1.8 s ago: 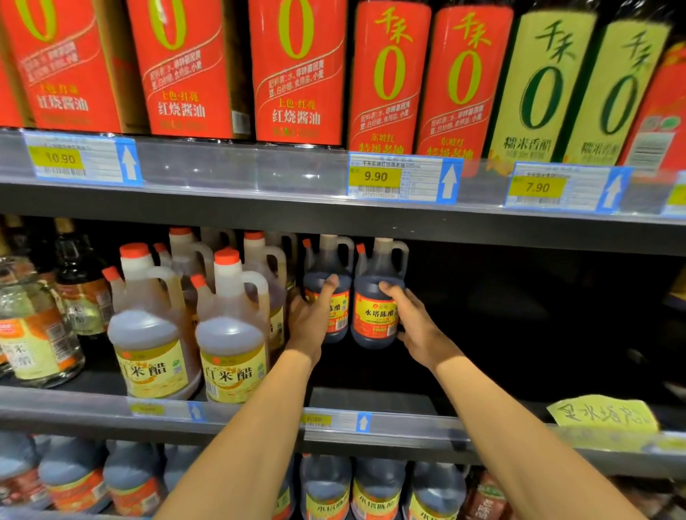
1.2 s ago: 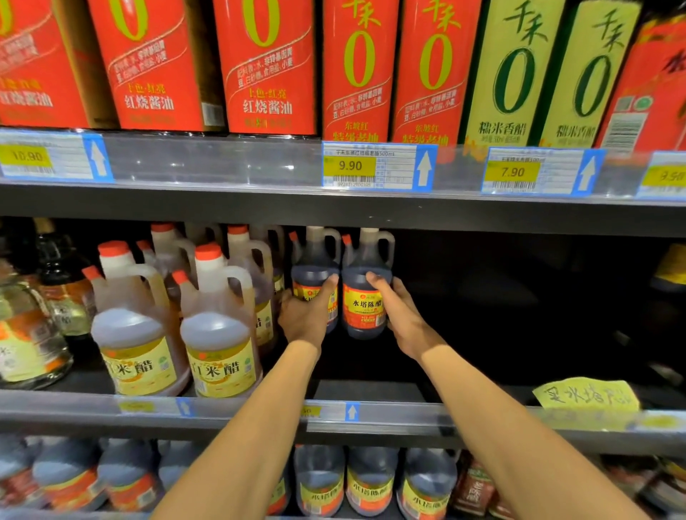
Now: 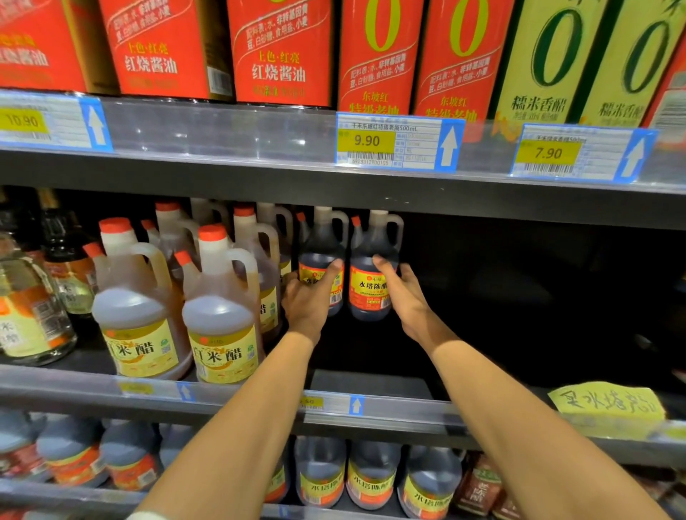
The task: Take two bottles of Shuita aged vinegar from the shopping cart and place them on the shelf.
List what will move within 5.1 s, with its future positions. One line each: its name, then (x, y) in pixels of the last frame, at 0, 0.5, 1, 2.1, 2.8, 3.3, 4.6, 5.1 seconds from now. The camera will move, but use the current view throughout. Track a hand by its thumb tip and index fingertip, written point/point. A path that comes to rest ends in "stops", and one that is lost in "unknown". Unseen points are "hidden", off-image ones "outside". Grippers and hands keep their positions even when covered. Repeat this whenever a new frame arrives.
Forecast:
left hand: (336, 260)/(296, 270) (336, 260)/(303, 273) (340, 297)/(323, 296) unknown
right hand: (372, 257)/(386, 260) (374, 262)/(392, 265) (371, 290)/(388, 291) outside outside outside outside outside

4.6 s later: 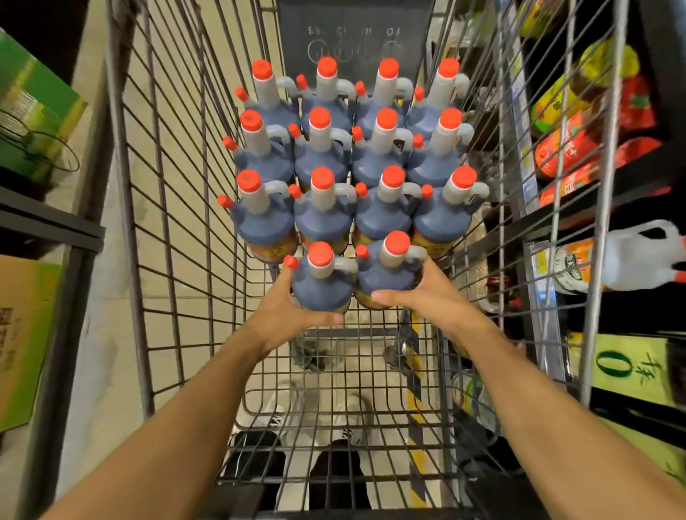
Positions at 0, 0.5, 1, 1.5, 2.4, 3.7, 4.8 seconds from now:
dark vinegar jug with red cap: (388, 272) (384, 278) (455, 290) hidden hidden hidden hidden
left hand: (338, 323)/(320, 268) (342, 297)/(322, 251) (355, 314)/(345, 225) unknown
right hand: (373, 299)/(388, 252) (371, 294)/(385, 253) (432, 331)/(450, 261) unknown

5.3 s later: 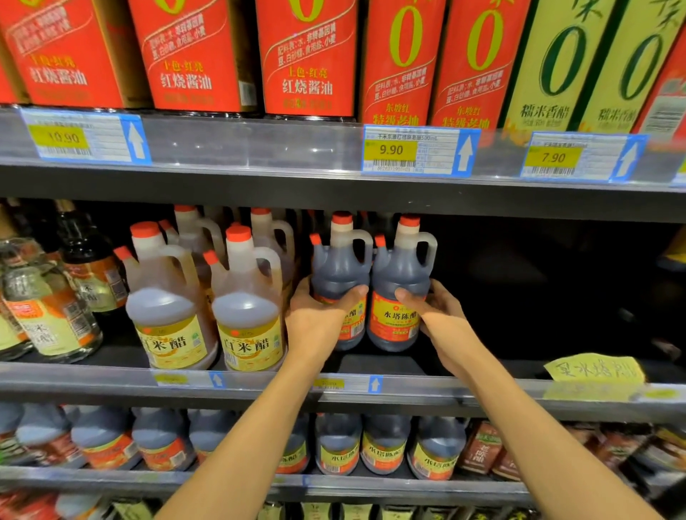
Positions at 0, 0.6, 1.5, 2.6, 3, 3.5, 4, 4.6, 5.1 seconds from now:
dark vinegar jug with red cap: (340, 285) (334, 277) (330, 275) (329, 277) (330, 276) (331, 279) (331, 279) hidden hidden
left hand: (360, 288)/(329, 281) (358, 270)/(321, 271) (347, 271)/(314, 267) (349, 272)/(315, 267) (352, 274)/(316, 268) (345, 322)/(322, 324) (104, 480)/(101, 424) unknown
right hand: (396, 294)/(401, 277) (385, 279)/(396, 268) (382, 280)/(395, 270) (384, 279)/(393, 269) (382, 279)/(402, 270) (395, 316)/(417, 295) (221, 428)/(258, 365) outside outside

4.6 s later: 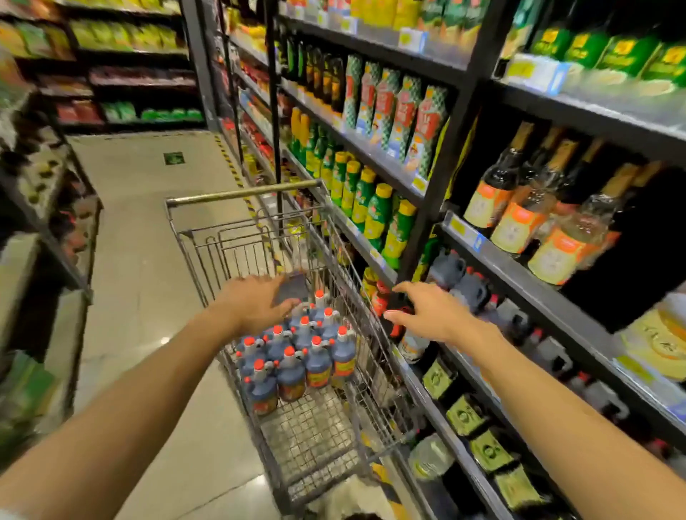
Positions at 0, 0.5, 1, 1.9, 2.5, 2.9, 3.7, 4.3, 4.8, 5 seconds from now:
dark vinegar jug with red cap: (317, 363) (317, 363) (317, 360) (307, 403) (298, 408) (298, 410) (302, 375) (318, 325) (456, 375) (596, 431)
dark vinegar jug with red cap: (343, 353) (343, 353) (337, 351) (325, 389) (329, 394) (329, 395) (332, 357) (373, 315) (549, 408) outside
left hand: (300, 299)/(287, 274) (313, 320)/(291, 317) (318, 353)/(311, 344) (304, 399)/(299, 392) (310, 409)/(290, 394) (313, 413)/(296, 394) (311, 362)/(302, 359) (333, 294)/(327, 300) (521, 370)/(476, 347) outside/(626, 402)
right hand: (382, 312)/(394, 291) (338, 323)/(339, 306) (340, 345)/(335, 332) (332, 386)/(324, 377) (328, 402)/(322, 379) (328, 405)/(322, 391) (325, 358)/(323, 342) (363, 293)/(357, 291) (549, 368)/(527, 355) outside

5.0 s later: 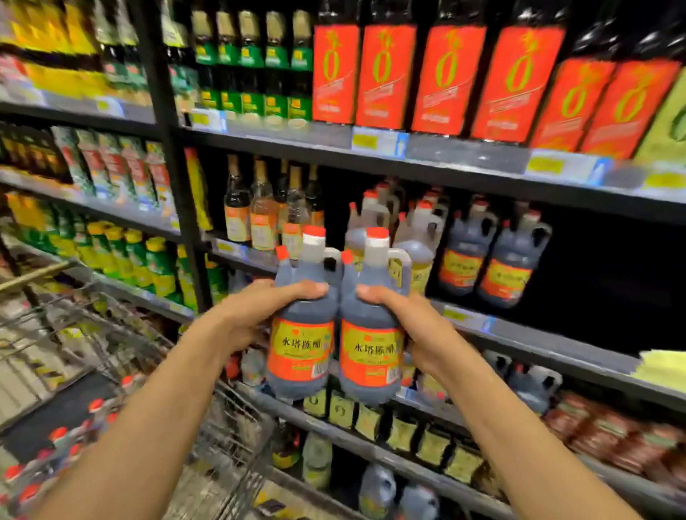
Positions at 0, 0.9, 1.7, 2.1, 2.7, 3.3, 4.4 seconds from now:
dark vinegar jug with red cap: (302, 319) (483, 272) (495, 246) (493, 255) (487, 254) (487, 251) (482, 254)
dark vinegar jug with red cap: (372, 324) (535, 290) (543, 264) (539, 267) (535, 270) (533, 271) (529, 271)
left hand: (331, 290)/(321, 296) (502, 252)/(477, 262) (510, 239)/(494, 246) (505, 257)/(480, 260) (492, 254)/(461, 261) (493, 261)/(465, 262) (483, 269)/(465, 269)
right hand: (360, 294)/(356, 293) (525, 259)/(513, 268) (532, 245)/(529, 244) (529, 256)/(527, 256) (521, 264)/(521, 265) (532, 273)/(531, 269) (528, 275)/(525, 283)

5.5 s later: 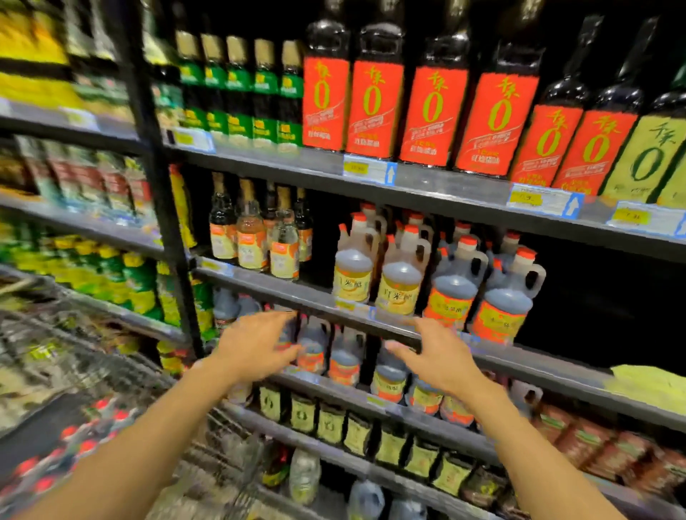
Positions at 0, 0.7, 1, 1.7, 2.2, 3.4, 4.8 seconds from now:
dark vinegar jug with red cap: hidden outside outside outside outside outside (182, 434)
dark vinegar jug with red cap: hidden outside outside (82, 516) (123, 480) (131, 479) (259, 400)
left hand: (311, 341)/(296, 311) (0, 489)/outside outside outside (93, 513)/(85, 508) (111, 509)/(83, 517) (197, 408)/(193, 391)
right hand: (385, 339)/(401, 316) (111, 401)/(125, 369) (87, 441)/(88, 421) (78, 519)/(80, 506) (122, 481)/(120, 473) (132, 494)/(128, 478) (246, 383)/(243, 364)

